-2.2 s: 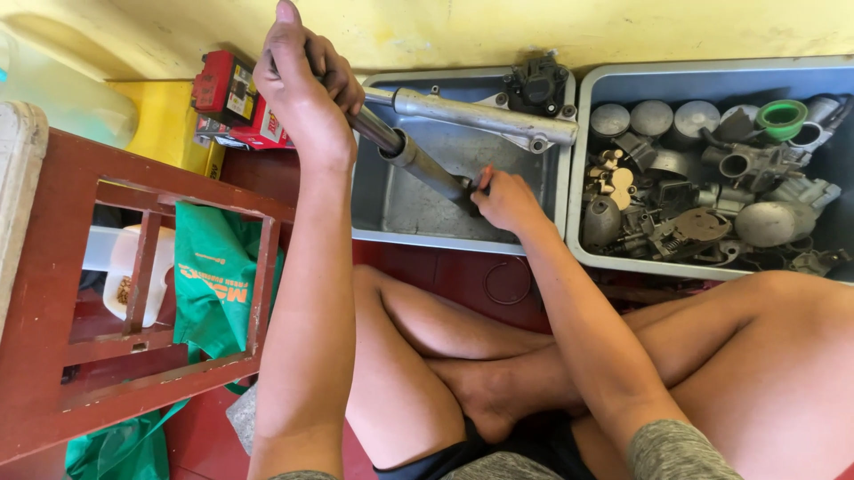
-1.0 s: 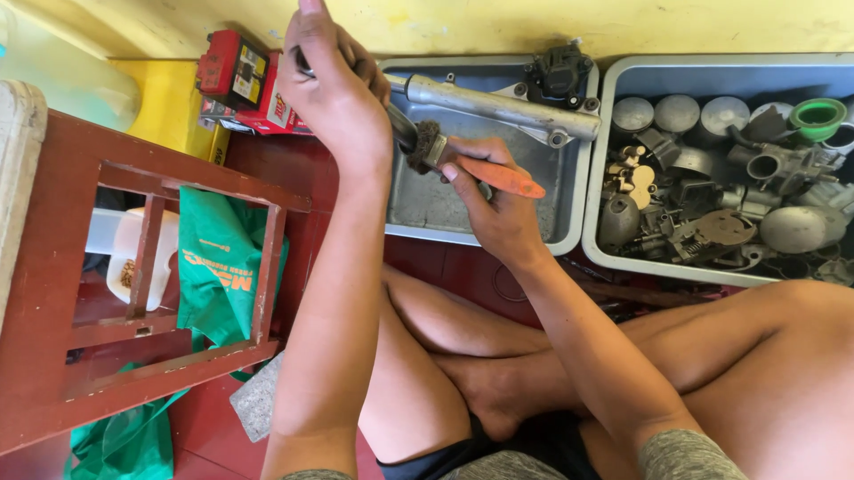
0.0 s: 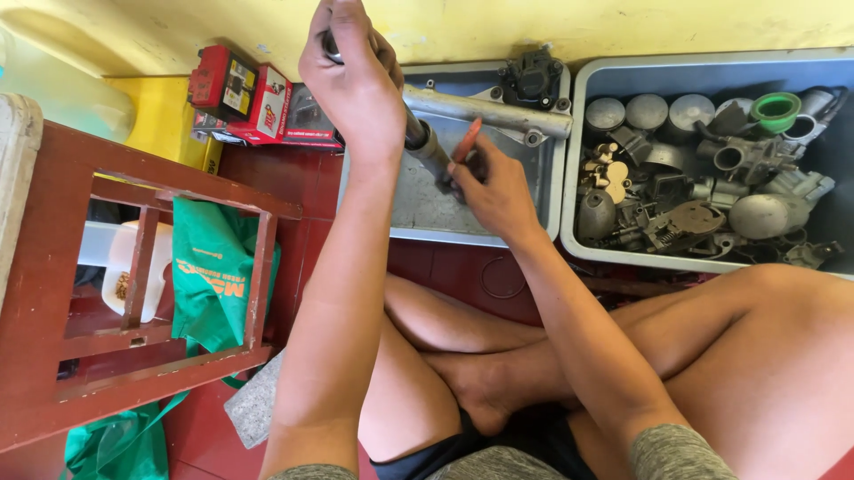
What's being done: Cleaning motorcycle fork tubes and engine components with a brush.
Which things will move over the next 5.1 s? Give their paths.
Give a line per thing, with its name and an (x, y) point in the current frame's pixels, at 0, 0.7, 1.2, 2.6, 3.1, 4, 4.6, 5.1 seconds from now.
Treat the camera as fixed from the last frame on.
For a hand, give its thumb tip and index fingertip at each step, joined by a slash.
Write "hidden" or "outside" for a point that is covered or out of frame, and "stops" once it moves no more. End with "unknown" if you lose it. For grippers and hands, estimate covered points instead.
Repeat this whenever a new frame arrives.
fork tube with grimy grey lower leg: (419, 139) (412, 138) (410, 138) (406, 150) (418, 142) (414, 122) stops
orange-handled brush: (464, 151) (468, 179) (462, 192) (476, 178) (486, 164) (487, 165) (480, 176) (485, 173)
left hand: (337, 3)/(366, 52) (297, 15)/(313, 36) (302, 18)/(310, 31) (287, 62)/(297, 65) (330, 38)/(331, 60) (314, 7)/(333, 58) (324, 0)/(346, 46) (313, 4)/(335, 59)
right hand: (455, 170)/(456, 165) (459, 192)/(452, 183) (454, 199)/(459, 200) (464, 179)/(468, 188) (477, 165)/(479, 160) (485, 165)/(479, 171) (479, 180)/(478, 182) (479, 174)/(477, 177)

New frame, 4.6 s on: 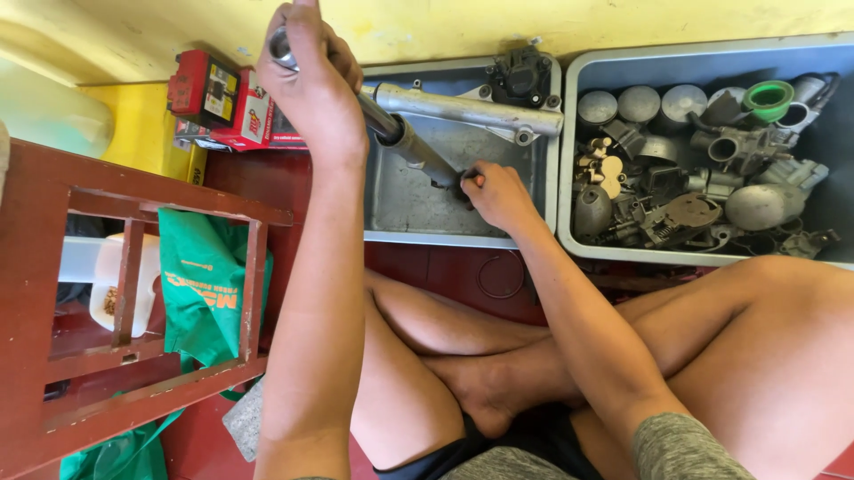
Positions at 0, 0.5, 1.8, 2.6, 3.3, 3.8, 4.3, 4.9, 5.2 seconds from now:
fork tube with grimy grey lower leg: (396, 135) (395, 138) (409, 125) (406, 125) (410, 143) (387, 154) (352, 170) stops
orange-handled brush: (470, 180) (474, 177) (473, 175) (475, 179) (479, 178) (504, 181) (508, 169) (498, 172) (500, 171)
left hand: (297, 6)/(324, 54) (286, 11)/(312, 68) (308, 13)/(302, 3) (314, 8)/outside (319, 27)/(302, 25) (397, 145)/(371, 135) (359, 162)/(338, 160) (349, 160)/(342, 165) (350, 160)/(341, 164)
right hand: (469, 184)/(467, 185) (469, 178)/(466, 180) (467, 177)/(465, 180) (468, 181)/(462, 188) (478, 185)/(484, 191) (491, 178)/(481, 173) (498, 167)/(492, 164) (493, 171)/(494, 172) (493, 169)/(497, 171)

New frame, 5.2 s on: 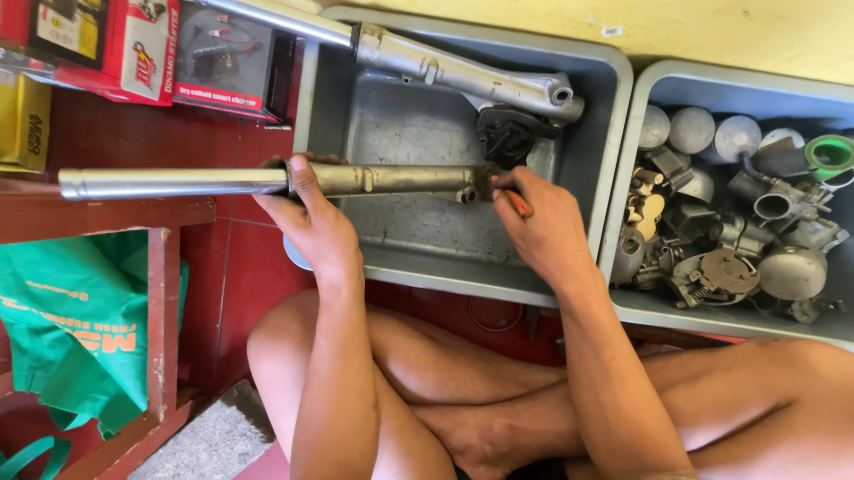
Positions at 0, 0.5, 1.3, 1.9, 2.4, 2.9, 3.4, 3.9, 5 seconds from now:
fork tube with grimy grey lower leg: (294, 180) (296, 180) (292, 182) (291, 187) (291, 188) (304, 192) (372, 183) (376, 210) (378, 198)
orange-handled brush: (506, 196) (514, 192) (504, 193) (482, 179) (505, 192) (549, 209) (565, 239) (580, 259) (574, 239)
left hand: (293, 162)/(276, 161) (291, 169)/(275, 167) (287, 167)/(273, 168) (286, 168)/(279, 168) (288, 169)/(279, 170) (279, 171)/(293, 167) (353, 168)/(358, 176) (374, 236)/(347, 217) (335, 186)/(350, 174)
right hand: (498, 194)/(499, 192) (503, 191)/(503, 188) (496, 194)/(493, 189) (473, 192)/(469, 172) (498, 191)/(488, 188) (550, 208)/(542, 200) (557, 237)/(549, 227) (575, 247)/(566, 250) (562, 245)/(566, 226)

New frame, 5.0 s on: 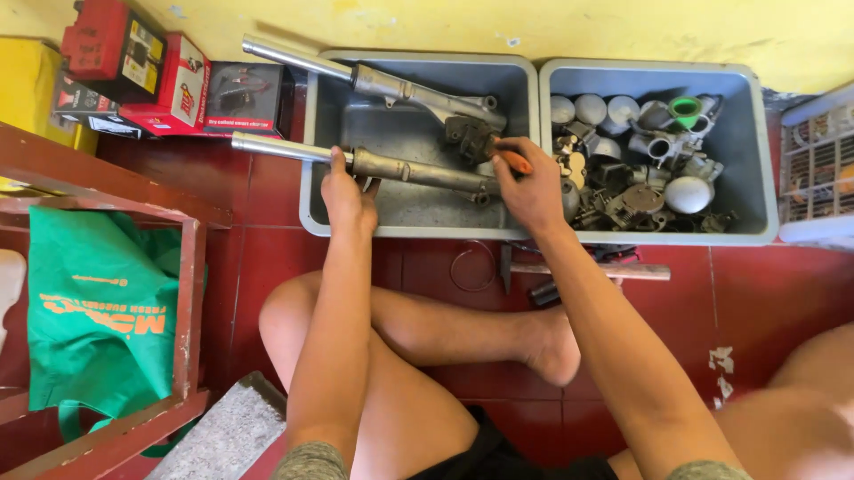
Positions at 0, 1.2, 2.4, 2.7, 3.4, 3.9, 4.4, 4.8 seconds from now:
orange-handled brush: (503, 155) (500, 167) (492, 174) (494, 171) (494, 167) (524, 156) (515, 156) (498, 139)
right hand: (496, 161)/(496, 147) (494, 167)/(495, 166) (485, 171)/(496, 179) (486, 173)/(494, 181) (483, 172)/(491, 174) (514, 159)/(519, 150) (514, 155)/(520, 150) (506, 156)/(517, 112)

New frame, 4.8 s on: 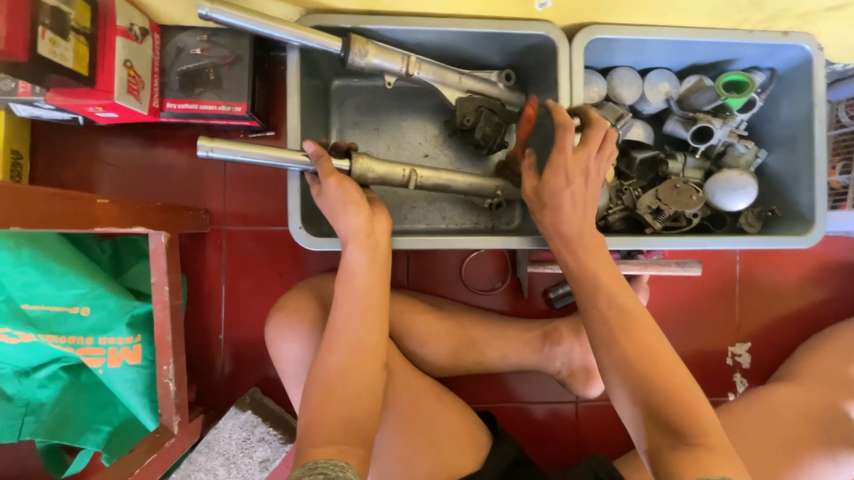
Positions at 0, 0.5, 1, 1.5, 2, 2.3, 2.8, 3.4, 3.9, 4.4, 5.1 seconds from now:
fork tube with grimy grey lower leg: (360, 168) (345, 167) (348, 160) (353, 157) (355, 155) (352, 154) (351, 162) (357, 161) (363, 158) (362, 88) (366, 75)
silver fork tube with black brake caliper: (406, 65) (396, 62) (370, 71) (381, 58) (388, 62) (381, 65) (388, 51) stops
orange-handled brush: (523, 136) (493, 88) (493, 88) (493, 88) (493, 88) (493, 88) (507, 135) (552, 117) (588, 158) (587, 169) (572, 170)
left hand: (304, 140)/(319, 145) (292, 142)/(311, 146) (297, 138)/(315, 142) (301, 140)/(318, 138) (302, 135)/(320, 135) (298, 133)/(316, 131) (295, 128)/(313, 136) (302, 127)/(319, 137) (300, 123)/(321, 142) (362, 67)/(320, 74) (396, 77)/(374, 81)
right hand: (528, 152)/(549, 103) (461, 154)/(469, 95) (458, 146)/(461, 102) (502, 88)/(505, 51) (498, 104)/(516, 42) (497, 105)/(525, 40) (501, 160)/(517, 165) (543, 124)/(557, 135) (569, 157)/(573, 138) (559, 165)/(560, 152) (545, 170)/(548, 154)

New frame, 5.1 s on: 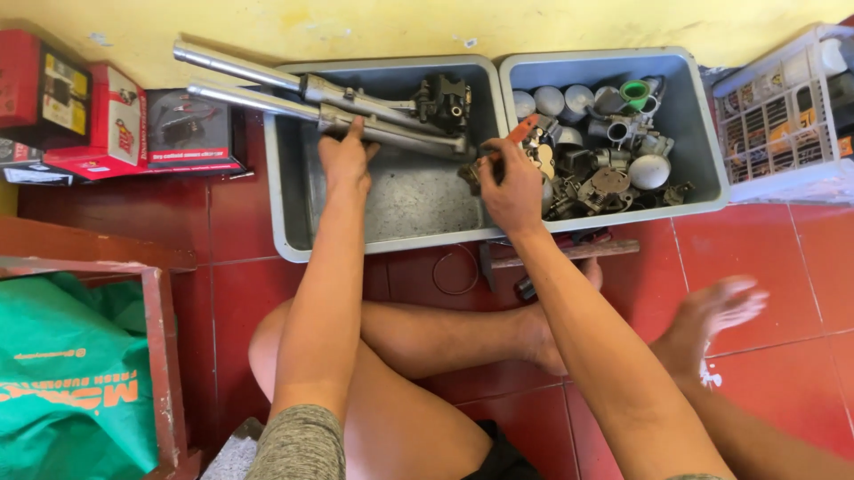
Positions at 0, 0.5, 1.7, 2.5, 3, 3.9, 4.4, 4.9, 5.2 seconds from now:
fork tube with grimy grey lower leg: (334, 119) (325, 118) (298, 126) (316, 117) stops
orange-handled brush: (500, 149) (474, 159) outside (790, 29) (836, 35) outside outside outside outside
carburetor with domed metal cap: (650, 168) (650, 168) (650, 168) (657, 147) (621, 135) (762, 182) (791, 192) outside outside
left hand: (357, 115)/(341, 125) (354, 110)/(330, 120) (331, 116)/(319, 121) (656, 170)/(650, 133) (625, 112)/(623, 89) (758, 227)/(790, 109) (769, 238)/(819, 115) (809, 167)/outside (820, 3)/outside
right hand: (485, 161)/(483, 147) (463, 178)/(459, 162) (634, 39)/(622, 18) (750, 38)/outside (781, 59)/outside outside outside outside outside

